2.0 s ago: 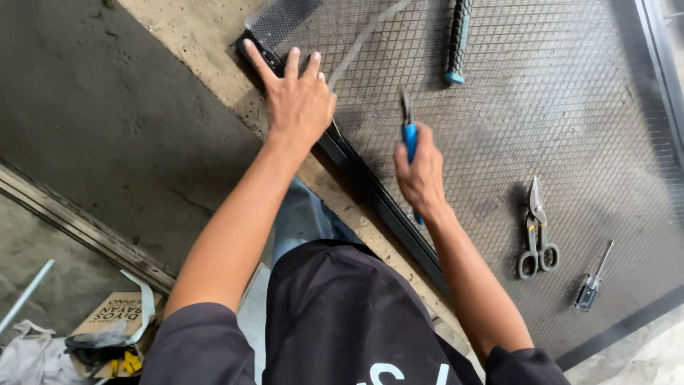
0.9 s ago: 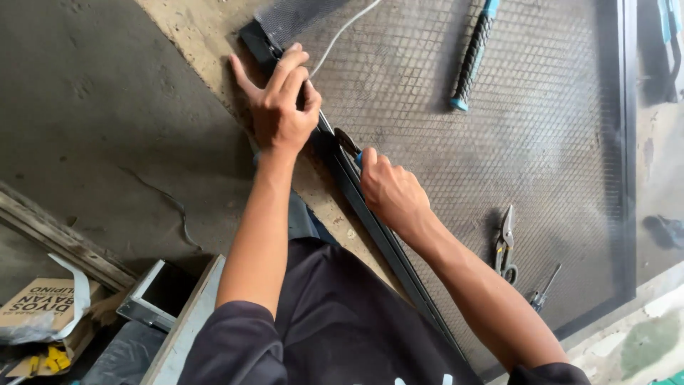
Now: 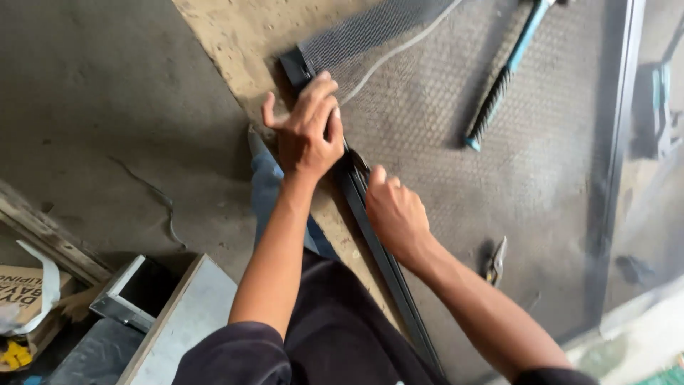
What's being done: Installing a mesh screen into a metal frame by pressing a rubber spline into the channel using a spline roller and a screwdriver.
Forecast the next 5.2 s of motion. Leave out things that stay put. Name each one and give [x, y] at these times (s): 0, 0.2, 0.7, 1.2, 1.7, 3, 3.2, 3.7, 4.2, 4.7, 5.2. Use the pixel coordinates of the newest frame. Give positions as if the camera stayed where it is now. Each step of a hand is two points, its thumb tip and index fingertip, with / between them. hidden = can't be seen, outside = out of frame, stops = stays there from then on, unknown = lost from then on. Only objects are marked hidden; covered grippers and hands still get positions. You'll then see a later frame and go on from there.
blue-handled spline roller: [372, 184] [368, 182] [359, 166] [342, 130] [342, 127] [332, 109] [332, 110] [380, 326] [362, 352] outside [416, 335]
gray rubber spline cord: [373, 70] [364, 54] [344, 33] [344, 35] [341, 21] [359, 31] [368, 23] [390, 9] stops
left hand: [336, 106]/[340, 107] [326, 99]/[330, 102] [309, 72]/[308, 81] [305, 67]/[303, 72] [300, 68]/[299, 68] [291, 66]/[309, 54] [291, 60]/[309, 50] [271, 166]/[263, 133] [347, 259]/[375, 243] [451, 251]/[465, 233] [338, 333]/[330, 304]
right hand: [388, 191]/[382, 196] [386, 193]/[380, 196] [374, 171]/[371, 181] [361, 138]/[353, 150] [356, 130]/[354, 134] [348, 117]/[341, 124] [340, 130]/[340, 123] [371, 326]/[380, 306] [358, 352]/[368, 339] outside/[384, 382] [410, 342]/[422, 320]

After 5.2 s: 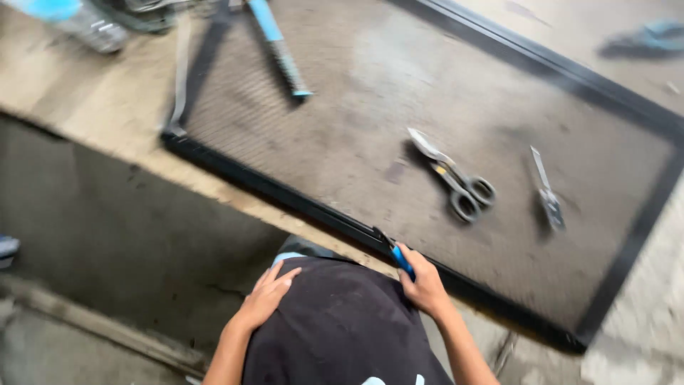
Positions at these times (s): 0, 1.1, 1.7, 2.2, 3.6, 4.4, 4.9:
blue-handled spline roller: [403, 262] [106, 108] hidden hidden hidden hidden hidden
flathead screwdriver: [547, 192] [547, 192] [562, 236] [502, 289] [588, 344] [530, 314] [556, 330]
left hand: [290, 278]/[300, 269] [156, 141]/[116, 109] [404, 249]/[423, 249] [438, 242]/[457, 245] [525, 295]/[546, 301] [529, 289]/[550, 296] [499, 266]/[516, 271]
right hand: [402, 272]/[398, 244] [415, 221]/[422, 195] [552, 249]/[568, 238] [479, 276]/[496, 278] [577, 329]/[579, 331] [519, 301]/[521, 300] [543, 314]/[548, 314]

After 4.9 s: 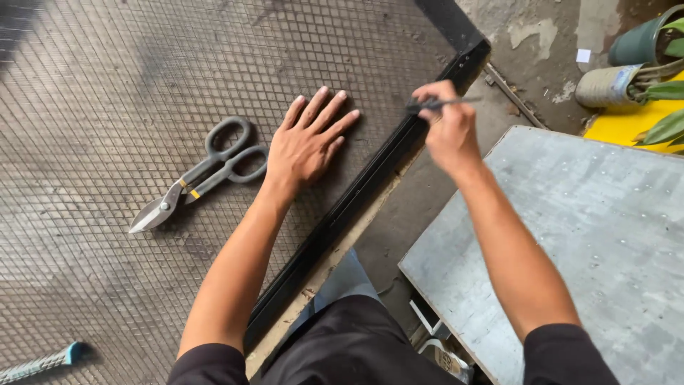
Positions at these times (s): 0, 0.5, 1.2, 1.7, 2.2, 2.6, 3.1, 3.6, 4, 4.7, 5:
flathead screwdriver: [439, 104] [360, 175] [310, 249] [336, 216] [295, 268] [263, 309] [208, 384] outside outside outside outside
left hand: [344, 139]/[357, 113] [342, 136]/[351, 108] [295, 207]/[305, 182] [291, 253]/[296, 222] [267, 249]/[281, 224] [220, 311]/[227, 284] [152, 351]/[156, 325] [175, 382]/[174, 357] [153, 376]/[163, 349] outside outside
right hand: [418, 106]/[419, 101] [352, 171]/[345, 169] [320, 221]/[310, 220] [344, 191]/[339, 189] [303, 241]/[298, 239] [274, 273]/[267, 273] [250, 334]/[225, 331] outside outside outside outside

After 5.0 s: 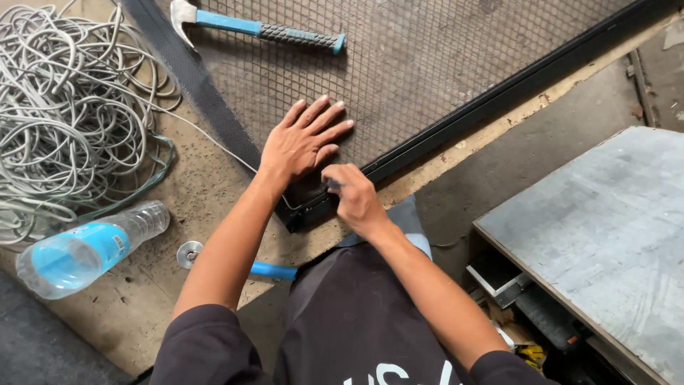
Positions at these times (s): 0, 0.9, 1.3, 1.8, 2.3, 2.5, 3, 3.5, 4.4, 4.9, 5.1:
flathead screwdriver: [335, 186] [304, 208] [334, 184] [326, 202] [328, 215] [326, 213] [324, 215] [322, 217] [308, 224] [313, 230] [319, 229]
gray rubber spline cord: [208, 137] [208, 137] [208, 137] [208, 137] [200, 163] [209, 161] [203, 175] [210, 171] [219, 168] [218, 168] [225, 182]
left hand: [339, 149]/[351, 124] [321, 148]/[324, 110] [307, 184]/[318, 160] [290, 198]/[290, 196] [290, 216]/[287, 216] [291, 216]/[287, 214] [290, 218]/[287, 216] [289, 216]/[289, 215] [288, 212]/[286, 217] [264, 216]/[272, 222] [250, 230]/[252, 222]
right hand: [330, 183]/[322, 181] [320, 221]/[292, 201] [320, 186]/[318, 185] [340, 219]/[322, 190] [335, 223]/[333, 213] [337, 222]/[338, 212] [334, 221]/[331, 211] [332, 227]/[328, 213] [317, 236]/[327, 225] [324, 249]/[330, 239] [322, 236]/[330, 228]

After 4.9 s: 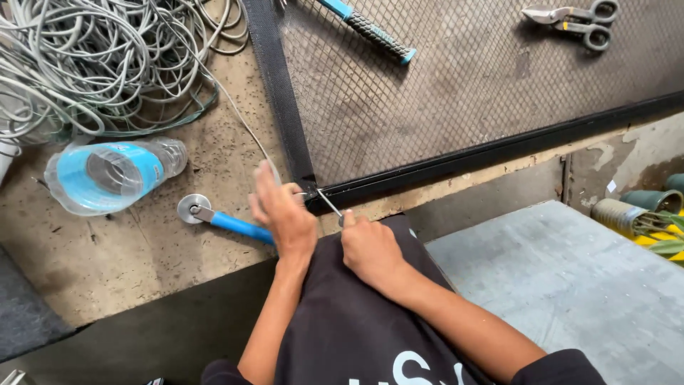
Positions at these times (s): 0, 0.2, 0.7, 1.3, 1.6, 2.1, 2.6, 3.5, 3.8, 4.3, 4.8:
flathead screwdriver: [341, 216] [349, 216] [350, 208] [336, 199] [341, 200] [323, 194] [391, 212] [458, 156] [433, 129] [436, 139] [475, 180]
gray rubber spline cord: [248, 128] [250, 144] stops
left hand: [297, 190]/[299, 198] [283, 200]/[285, 193] [322, 204]/[313, 194] [321, 205]/[312, 194] [322, 206]/[312, 195] [323, 206]/[313, 194] [371, 194]/[367, 160] [344, 102]/[311, 73] [335, 91]/[300, 63] [398, 135]/[380, 102] [354, 176]/[352, 149]
right hand: [349, 236]/[354, 228] [353, 224]/[355, 219] [359, 216]/[355, 210] [345, 200]/[350, 206] [351, 205]/[353, 207] [331, 203]/[334, 210] [396, 222]/[397, 203] [464, 168]/[465, 151] [440, 140]/[437, 121] [437, 156]/[437, 136] [468, 195]/[475, 186]

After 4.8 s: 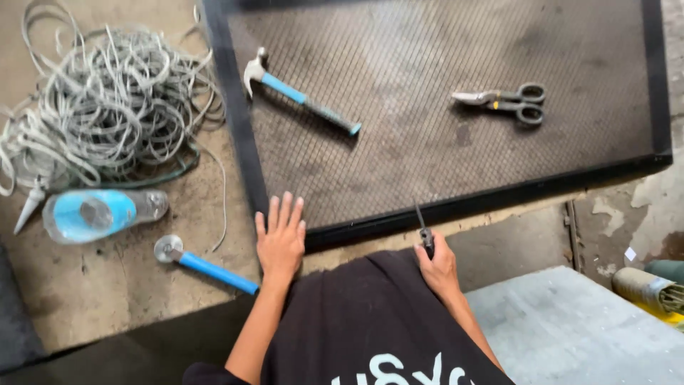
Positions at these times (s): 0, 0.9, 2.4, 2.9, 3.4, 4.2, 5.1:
flathead screwdriver: [424, 231] [407, 236] [267, 131] [264, 122] [254, 117] [251, 121] [283, 135]
left hand: [303, 222]/[300, 199] [250, 202]/[241, 201] [247, 146]/[255, 135] [250, 143]/[254, 121] [248, 148]/[251, 116] [260, 161]/[264, 161] [275, 162]/[269, 138]
right hand: [417, 244]/[426, 237] [402, 252]/[409, 245] [262, 147]/[269, 136] [259, 137]/[266, 125] [257, 138]/[261, 115] [262, 141]/[246, 99] [288, 154]/[295, 125]

